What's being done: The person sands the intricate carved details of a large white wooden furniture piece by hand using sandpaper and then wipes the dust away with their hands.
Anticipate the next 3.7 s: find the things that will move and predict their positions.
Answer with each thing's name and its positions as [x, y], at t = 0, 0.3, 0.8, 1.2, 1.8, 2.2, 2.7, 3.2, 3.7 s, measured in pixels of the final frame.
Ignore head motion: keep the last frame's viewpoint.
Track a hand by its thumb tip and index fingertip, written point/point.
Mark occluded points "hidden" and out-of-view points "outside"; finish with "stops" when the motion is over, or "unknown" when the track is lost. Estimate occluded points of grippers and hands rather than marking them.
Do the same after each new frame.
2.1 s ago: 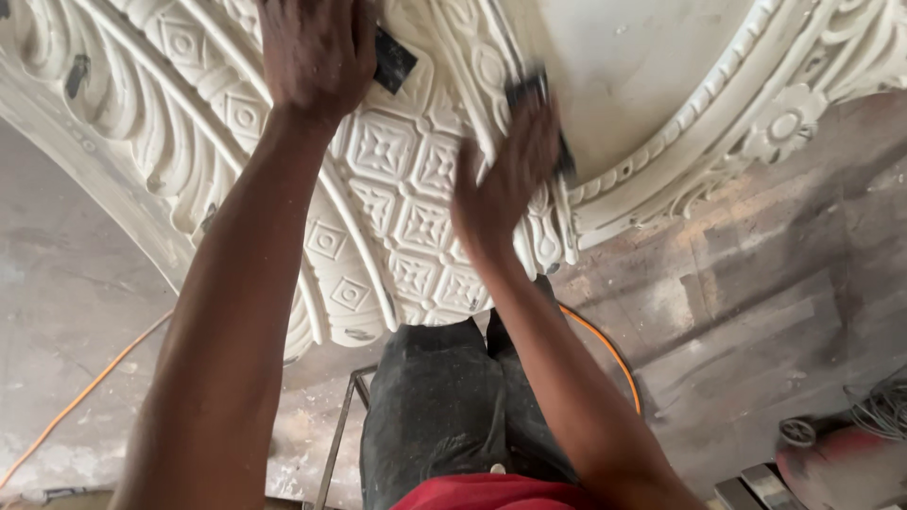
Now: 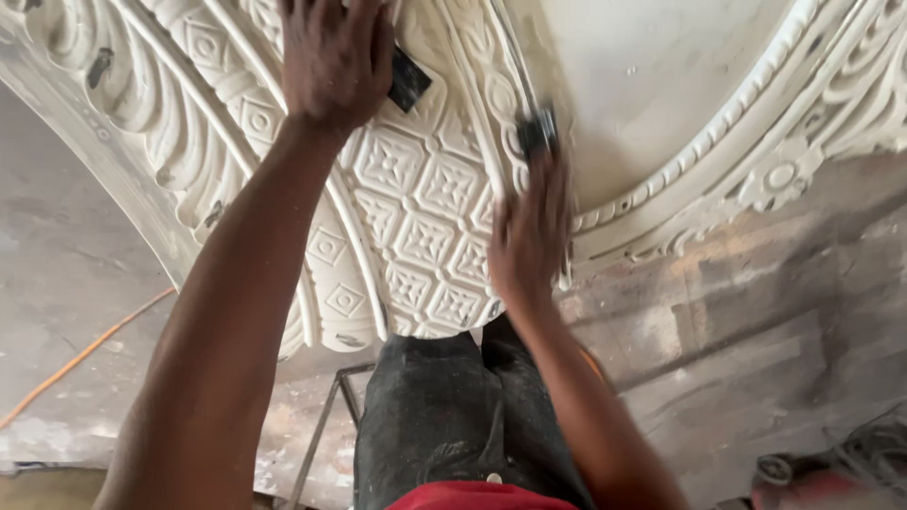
black folded sandpaper: [540, 142] [516, 5] [521, 60] [519, 92] outside outside [466, 20] [487, 62] outside
left hand: [381, 14]/outside [382, 2]/outside outside outside outside outside outside outside outside
right hand: [503, 189]/[540, 146] [453, 59]/[488, 11] [469, 123]/[519, 75] [473, 157]/[512, 104] [427, 9]/outside outside [430, 84]/[463, 9] [441, 142]/[476, 77] outside

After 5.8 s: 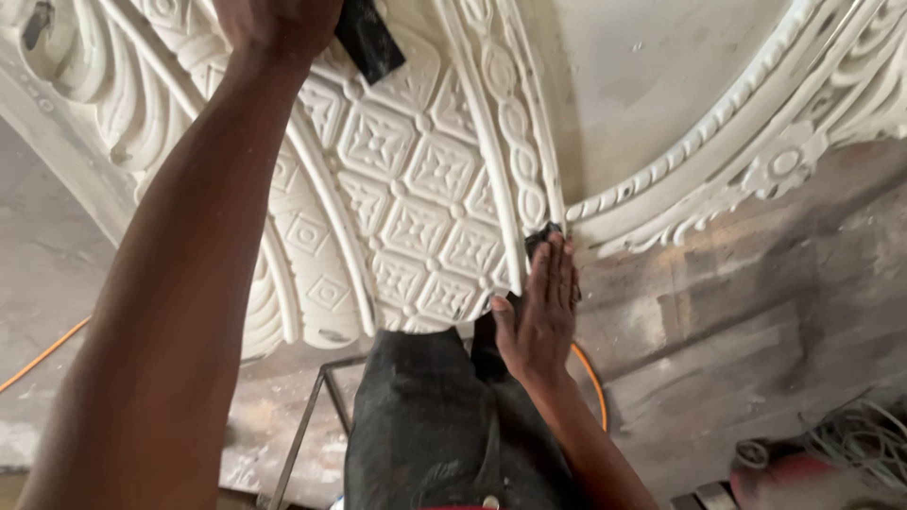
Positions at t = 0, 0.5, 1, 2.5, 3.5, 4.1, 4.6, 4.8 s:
black folded sandpaper: [546, 244] [535, 224] [558, 215] [557, 235] [602, 216] [632, 118] outside outside
right hand: [491, 280]/[540, 225] [516, 273]/[530, 229] [536, 199]/[575, 198] [561, 200]/[574, 205] [595, 200]/[610, 208] [613, 143]/[613, 115] outside outside

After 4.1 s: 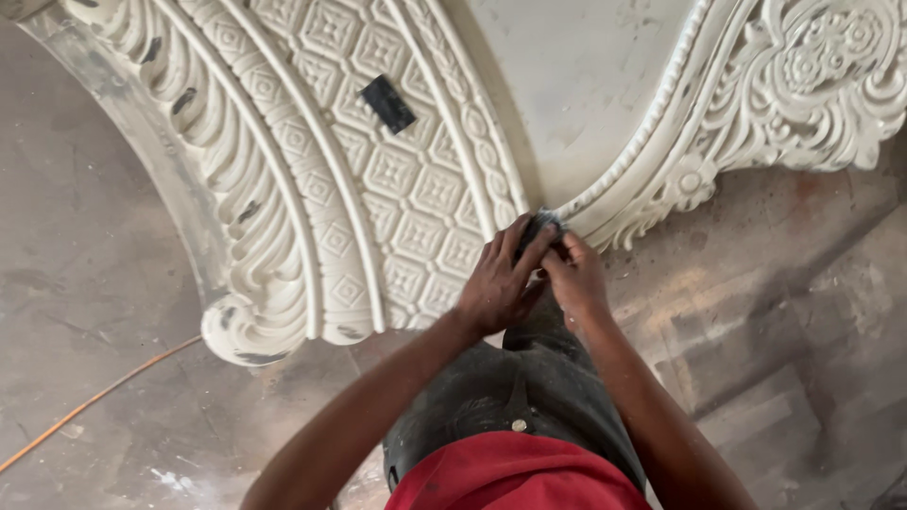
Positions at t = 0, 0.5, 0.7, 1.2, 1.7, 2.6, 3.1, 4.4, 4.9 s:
black folded sandpaper: [541, 231] [539, 146] [540, 154] [521, 55] [564, 11] outside [537, 148] [637, 8] outside
left hand: [539, 287]/[550, 230] [519, 184]/[539, 142] [528, 215]/[545, 154] [576, 86]/[536, 51] unknown
right hand: [543, 248]/[543, 230] [676, 123]/[687, 89] [699, 65]/[711, 26] outside outside outside outside [611, 165]/[553, 170] [680, 21]/[634, 6]

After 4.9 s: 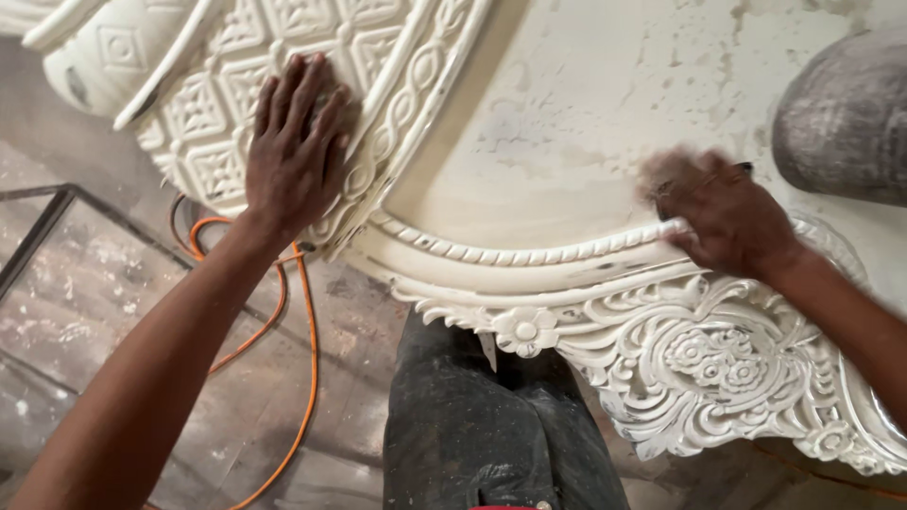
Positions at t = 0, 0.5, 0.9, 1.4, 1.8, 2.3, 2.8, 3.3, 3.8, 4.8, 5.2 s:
black folded sandpaper: [704, 181] [459, 149] [467, 123] hidden hidden hidden hidden hidden hidden hidden hidden
large open metal can: [848, 116] [848, 116] [848, 116] [848, 116] [848, 116] [848, 116] [848, 116] [848, 116] [848, 116] [690, 37] outside
left hand: [342, 133]/[343, 90] [422, 24]/outside outside outside outside outside outside outside outside [732, 142]/[764, 92] [646, 156]/[627, 126]
right hand: [660, 240]/[646, 189] [448, 227]/[459, 163] [500, 103]/[529, 55] [533, 38]/outside outside outside outside outside [602, 92]/[651, 61] [736, 227]/[791, 220] [829, 169]/[863, 150]

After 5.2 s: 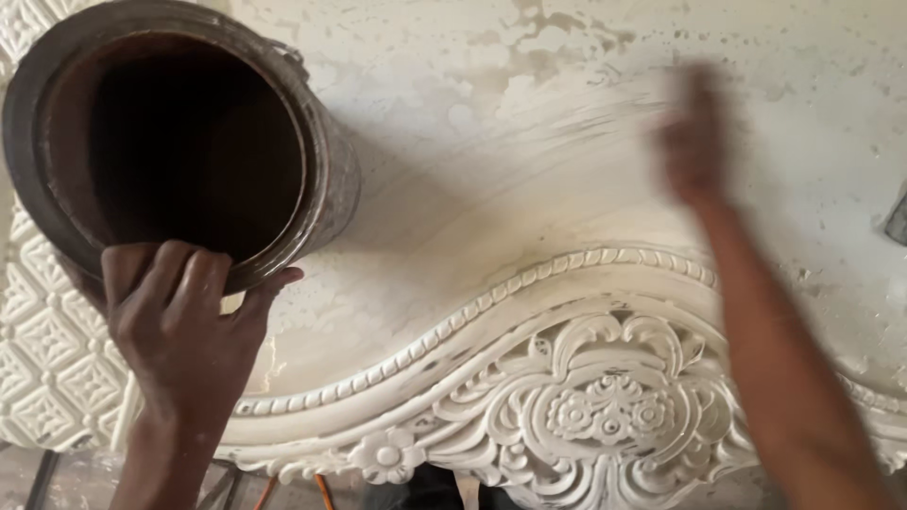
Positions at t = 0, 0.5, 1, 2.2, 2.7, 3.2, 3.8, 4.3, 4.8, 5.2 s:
large open metal can: [184, 153] [363, 100] stops
dusty gray sandpaper strip: [898, 215] [898, 215] [898, 215] [898, 215] [738, 80] [572, 28] [567, 45] [567, 56] [572, 63] [519, 109]
left hand: [294, 266]/[228, 264] [490, 18]/outside outside [743, 73]/[761, 16] [846, 155]/[853, 137] [727, 69]/[723, 24] [684, 78]/[696, 28] [643, 95]/[678, 37] [640, 89]/[664, 46] [565, 153]/[589, 118]
right hand: [669, 106]/[704, 64] outside outside [855, 283]/[884, 242] [889, 161]/outside outside [893, 121]/[906, 82] [857, 226]/[866, 179] [737, 179]/[749, 125] [879, 189]/outside

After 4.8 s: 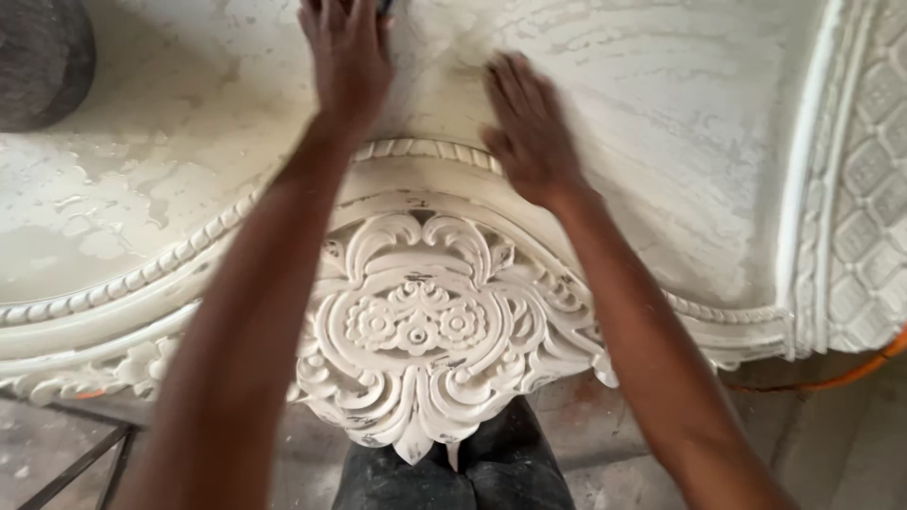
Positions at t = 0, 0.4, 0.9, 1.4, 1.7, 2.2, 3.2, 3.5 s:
black folded sandpaper: hidden hidden [304, 58] [361, 87] [334, 95] [315, 76] hidden hidden
dusty gray sandpaper strip: [380, 7] [288, 62] [175, 132] [64, 174] [125, 333] [58, 508] hidden hidden
left hand: [380, 26]/outside [266, 95]/[273, 50] [165, 147]/[147, 140] [62, 179]/[53, 171] [111, 318]/[107, 314] outside outside outside
right hand: [492, 135]/[510, 75] [671, 154]/[732, 155] [331, 96]/[292, 60] [385, 119]/[362, 100] [372, 126]/[335, 107] [357, 105]/[317, 83] unknown

